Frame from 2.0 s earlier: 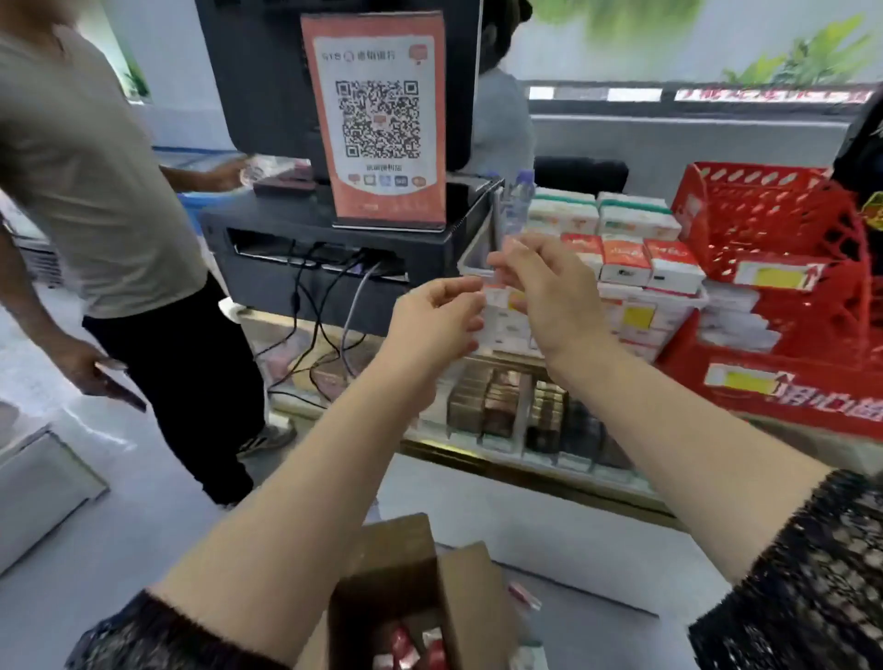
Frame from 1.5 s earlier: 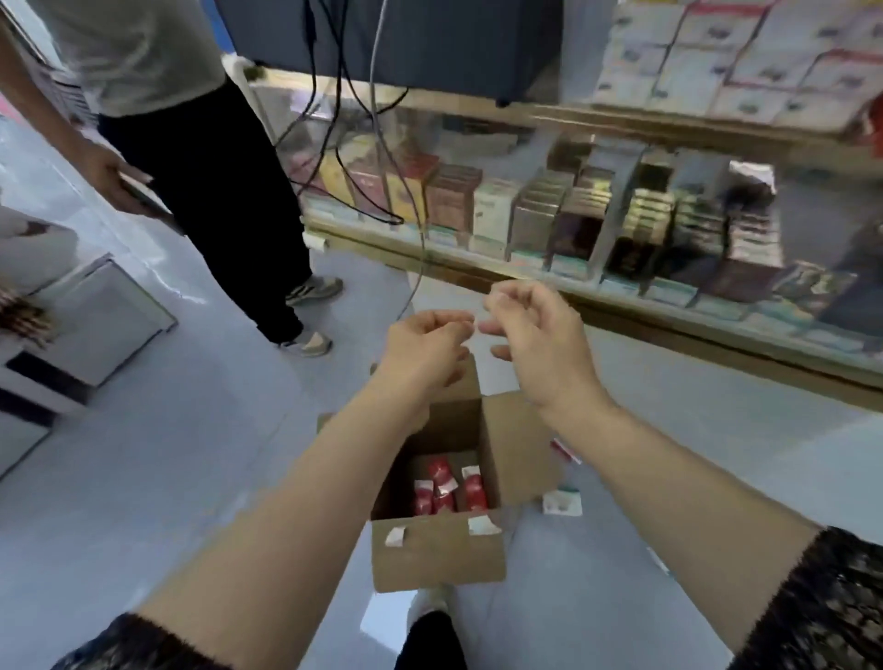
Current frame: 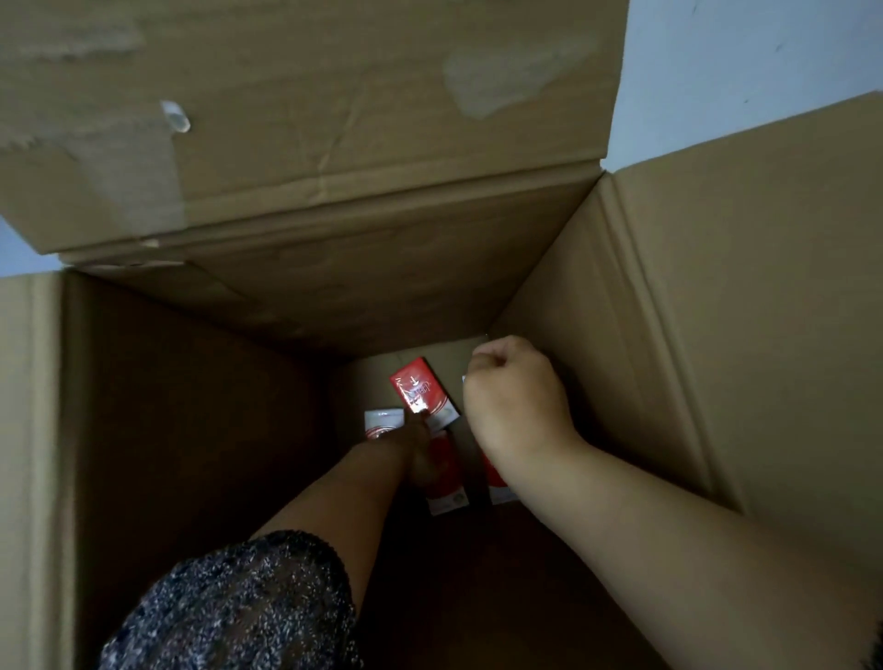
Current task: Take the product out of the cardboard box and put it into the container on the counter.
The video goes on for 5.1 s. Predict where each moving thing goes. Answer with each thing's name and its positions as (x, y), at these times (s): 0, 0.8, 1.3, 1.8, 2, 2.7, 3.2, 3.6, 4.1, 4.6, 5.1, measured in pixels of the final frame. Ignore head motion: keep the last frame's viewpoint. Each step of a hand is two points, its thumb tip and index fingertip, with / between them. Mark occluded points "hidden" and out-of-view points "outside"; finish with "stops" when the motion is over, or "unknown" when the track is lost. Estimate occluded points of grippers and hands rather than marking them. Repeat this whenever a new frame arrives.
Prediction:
red and white tissue pack: (443, 474) (429, 415) hidden hidden hidden hidden hidden hidden hidden hidden hidden
left hand: (453, 455)/(434, 433) (426, 393)/(422, 395) unknown
right hand: (480, 351)/(465, 345) (430, 319)/(423, 298) unknown

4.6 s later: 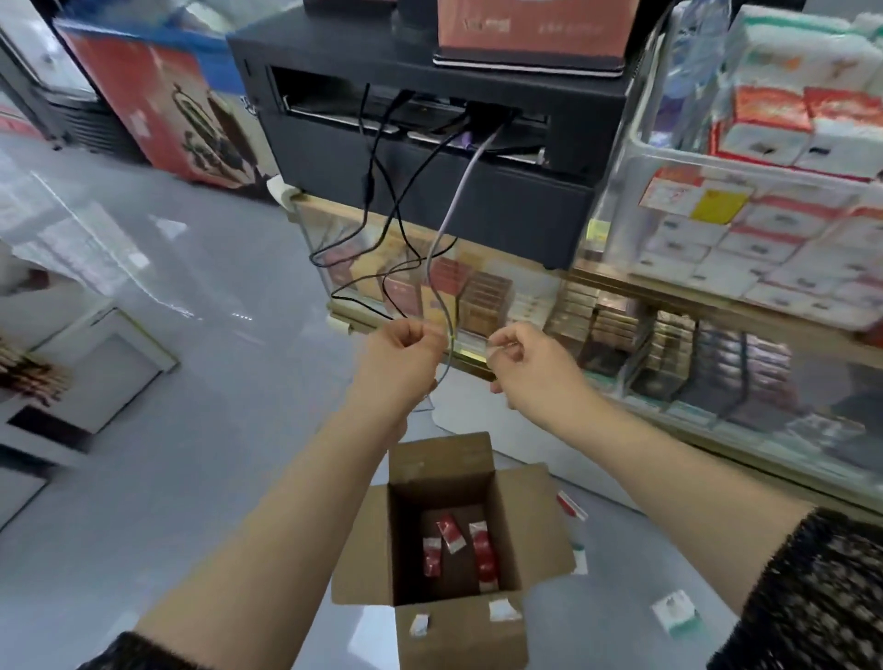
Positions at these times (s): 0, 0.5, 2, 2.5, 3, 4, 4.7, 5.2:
red and white tissue pack: (432, 557) (432, 557) (432, 546) (434, 546) (435, 523) (442, 361) outside outside
left hand: (437, 327)/(445, 339) (458, 491)/(464, 494) (458, 555)/(449, 551) (448, 552)/(447, 554) (454, 530)/(449, 531) (431, 371)/(408, 384) outside (658, 46)/outside
right hand: (486, 341)/(485, 339) (494, 495)/(490, 492) (459, 515)/(461, 510) (461, 519)/(461, 513) (455, 517)/(453, 510) (473, 384)/(466, 342) outside outside

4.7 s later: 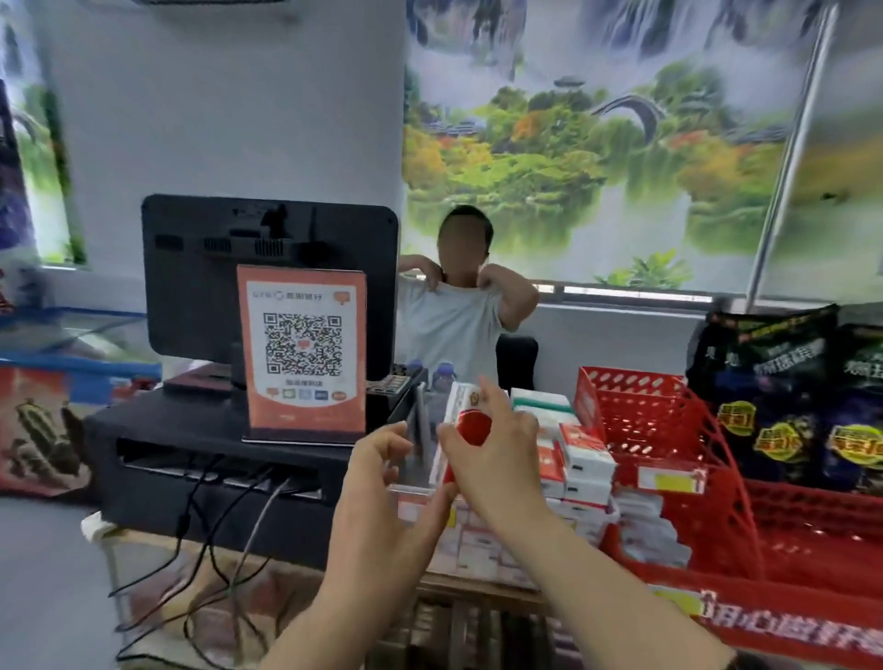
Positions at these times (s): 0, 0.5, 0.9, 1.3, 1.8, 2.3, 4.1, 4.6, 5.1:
red and white tissue pack: (462, 432) (522, 424) (539, 434) (542, 440) (546, 449) stops
left hand: (455, 489)/(421, 444) (338, 463)/(333, 445) (363, 393)/(359, 383) (367, 400)/(364, 389) (276, 605)/(273, 593) outside unknown
right hand: (443, 419)/(478, 366) (513, 419)/(540, 404) (524, 423)/(545, 415) (459, 371)/(475, 367) (302, 571)/(294, 580) outside outside outside outside

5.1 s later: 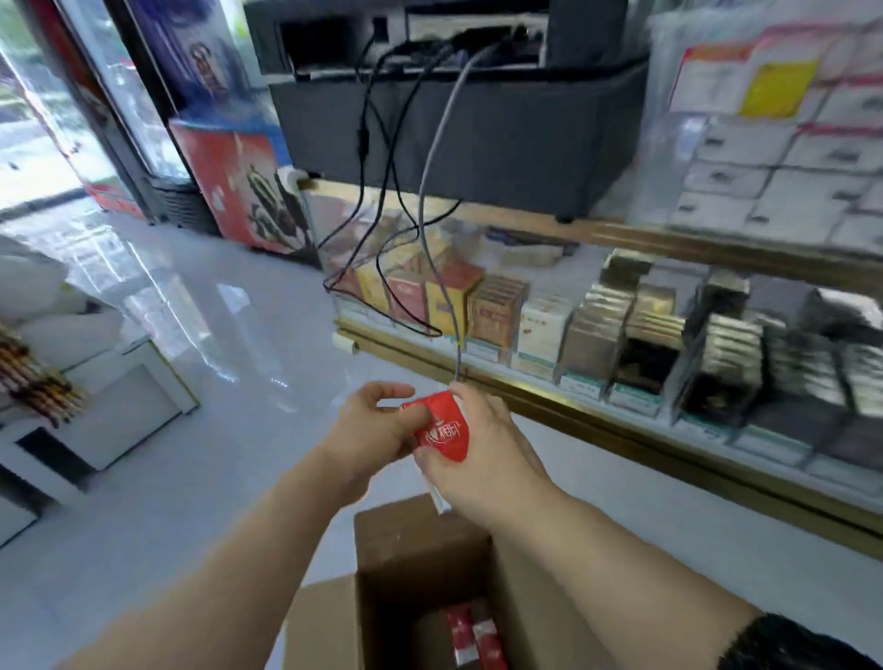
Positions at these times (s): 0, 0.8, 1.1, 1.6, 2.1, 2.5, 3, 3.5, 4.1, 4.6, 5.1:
red and white tissue pack: (443, 439) hidden outside outside outside outside stops
left hand: (421, 407)/(420, 393) outside outside outside outside outside (433, 38)/(459, 55) (414, 491)/(425, 489) (438, 596)/(445, 598) (459, 622)/(460, 624) (462, 636)/(466, 651)
right hand: (412, 440)/(444, 371) outside outside outside outside outside (551, 38)/(538, 47) (464, 488)/(455, 481) (461, 583)/(457, 576) (472, 588)/(475, 579) (481, 599)/(484, 591)

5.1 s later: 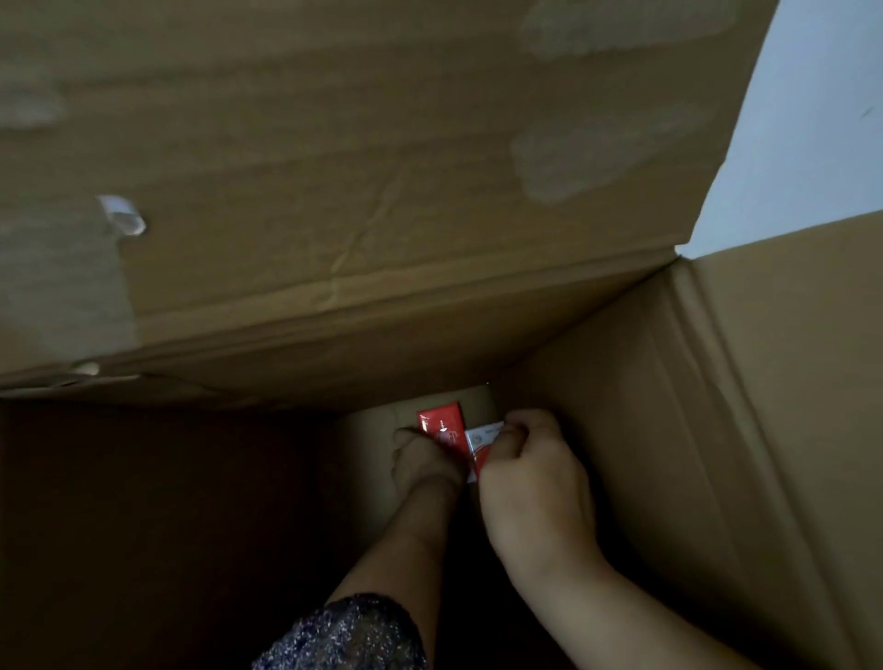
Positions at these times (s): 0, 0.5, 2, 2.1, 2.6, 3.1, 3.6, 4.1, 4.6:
left hand: (439, 439)/(442, 454) (496, 443)/(466, 451) unknown

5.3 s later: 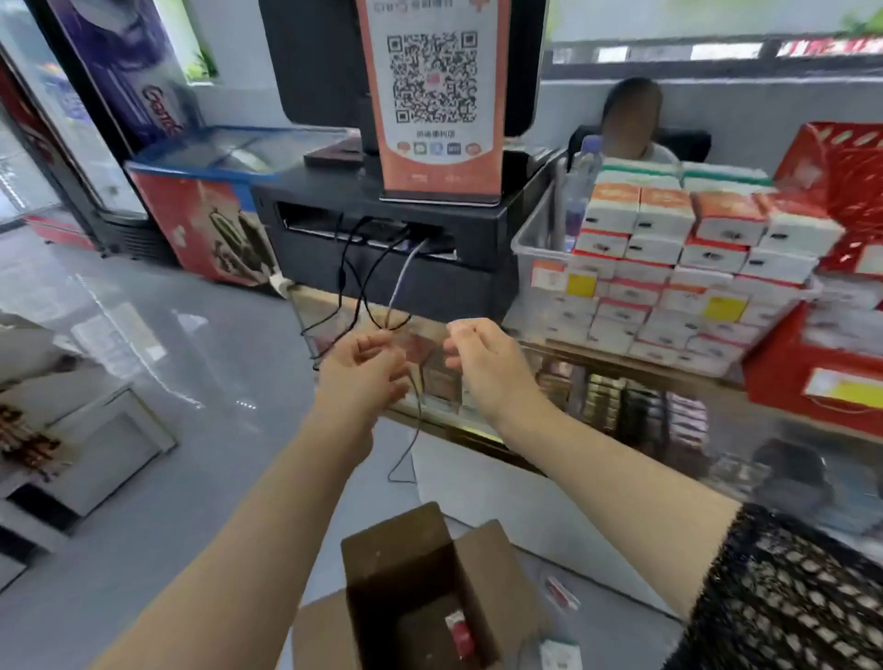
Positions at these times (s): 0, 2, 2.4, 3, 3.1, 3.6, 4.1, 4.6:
red and white tissue pack: (459, 634) hidden hidden (429, 619) (423, 612) (386, 548) (448, 430) (592, 234)
right hand: (457, 319)/(441, 330) (457, 596)/(454, 593) (456, 590)/(454, 585) (436, 581)/(435, 575) (430, 571)/(427, 566) (415, 495)/(415, 484) (401, 418)/(422, 332) (548, 273)/(560, 204)

